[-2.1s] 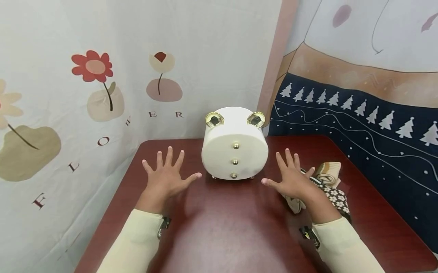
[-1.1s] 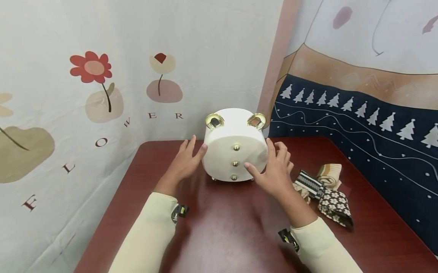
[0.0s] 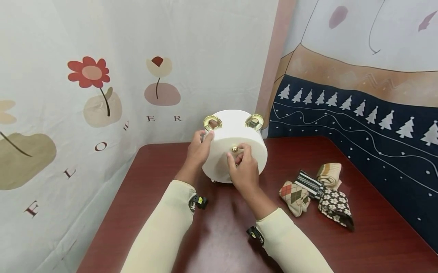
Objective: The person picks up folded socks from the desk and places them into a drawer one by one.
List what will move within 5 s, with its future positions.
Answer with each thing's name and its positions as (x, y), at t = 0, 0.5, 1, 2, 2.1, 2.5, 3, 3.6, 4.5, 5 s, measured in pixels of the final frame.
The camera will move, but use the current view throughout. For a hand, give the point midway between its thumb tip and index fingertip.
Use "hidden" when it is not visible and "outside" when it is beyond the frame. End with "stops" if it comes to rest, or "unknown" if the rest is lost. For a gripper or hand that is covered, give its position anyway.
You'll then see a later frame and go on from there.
white arched top drawer with gold knob: (234, 145) (234, 146) (236, 154) (236, 168) stops
beige argyle folded socks: (295, 197) (295, 197) (295, 197) (295, 197) (295, 197) (295, 197) (295, 197) (285, 191) (283, 195) (282, 196)
right hand: (227, 150) (228, 152) (229, 161) (231, 183) (232, 184) (264, 179) (281, 176) (282, 187) (279, 193) (277, 196)

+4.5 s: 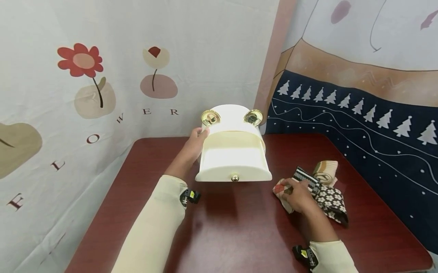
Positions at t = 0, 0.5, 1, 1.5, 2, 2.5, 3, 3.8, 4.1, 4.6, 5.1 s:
beige argyle folded socks: (285, 193) (283, 194) (283, 194) (286, 188) (287, 176) (288, 161) (280, 148) (244, 140) (232, 142) (218, 147) (210, 152)
right hand: (276, 190) (274, 193) (274, 193) (277, 184) (280, 172) (280, 157) (272, 145) (235, 138) (223, 141) (210, 148) (204, 152)

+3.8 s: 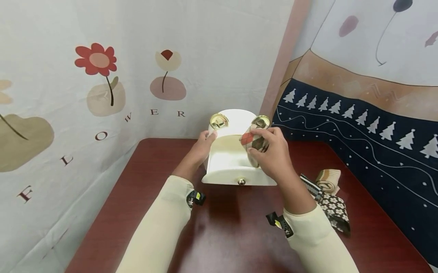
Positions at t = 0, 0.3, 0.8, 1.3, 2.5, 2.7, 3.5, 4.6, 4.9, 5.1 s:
beige argyle folded socks: (253, 144) (241, 145) (227, 149) (219, 154) (221, 159) (225, 158) stops
right hand: (244, 141) (232, 144) (219, 150) (213, 154) (219, 153) (225, 147) (256, 140) (288, 158) (289, 171) (291, 175)

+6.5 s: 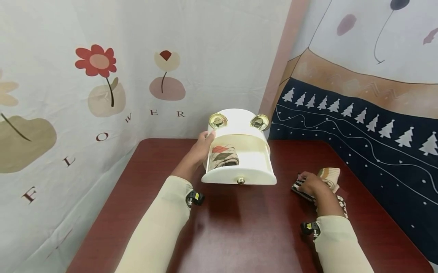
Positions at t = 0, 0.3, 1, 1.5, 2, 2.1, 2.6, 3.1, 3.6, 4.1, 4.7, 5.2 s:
black-and-white striped folded socks: (300, 187) (299, 188) (298, 186) (297, 186) (292, 186) (292, 186) (293, 186) (292, 185) (291, 170) (291, 157) (285, 144) (269, 144)
right hand: (294, 185) (295, 187) (294, 188) (294, 189) (288, 188) (288, 188) (287, 188) (285, 185) (282, 170) (283, 159) (277, 145) (262, 142)

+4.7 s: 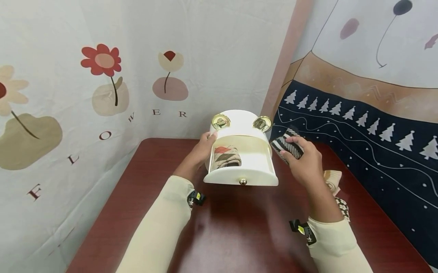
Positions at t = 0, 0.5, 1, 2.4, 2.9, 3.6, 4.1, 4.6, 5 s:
black-and-white striped folded socks: (287, 146) (271, 145) (258, 149) (252, 156) stops
right hand: (279, 146) (265, 143) (255, 146) (250, 152) (256, 155) (244, 175) (237, 181) (237, 182) (238, 177)

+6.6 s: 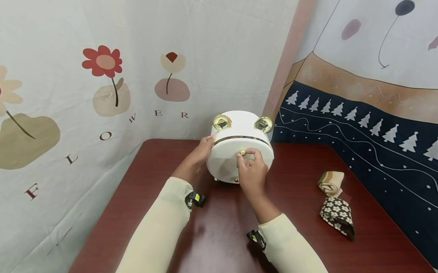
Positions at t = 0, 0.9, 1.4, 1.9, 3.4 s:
white middle drawer with gold knob: (233, 167) (233, 167) (233, 167) (233, 167) (242, 166)
right hand: (236, 154) (235, 149) (237, 149) (236, 149) (235, 168)

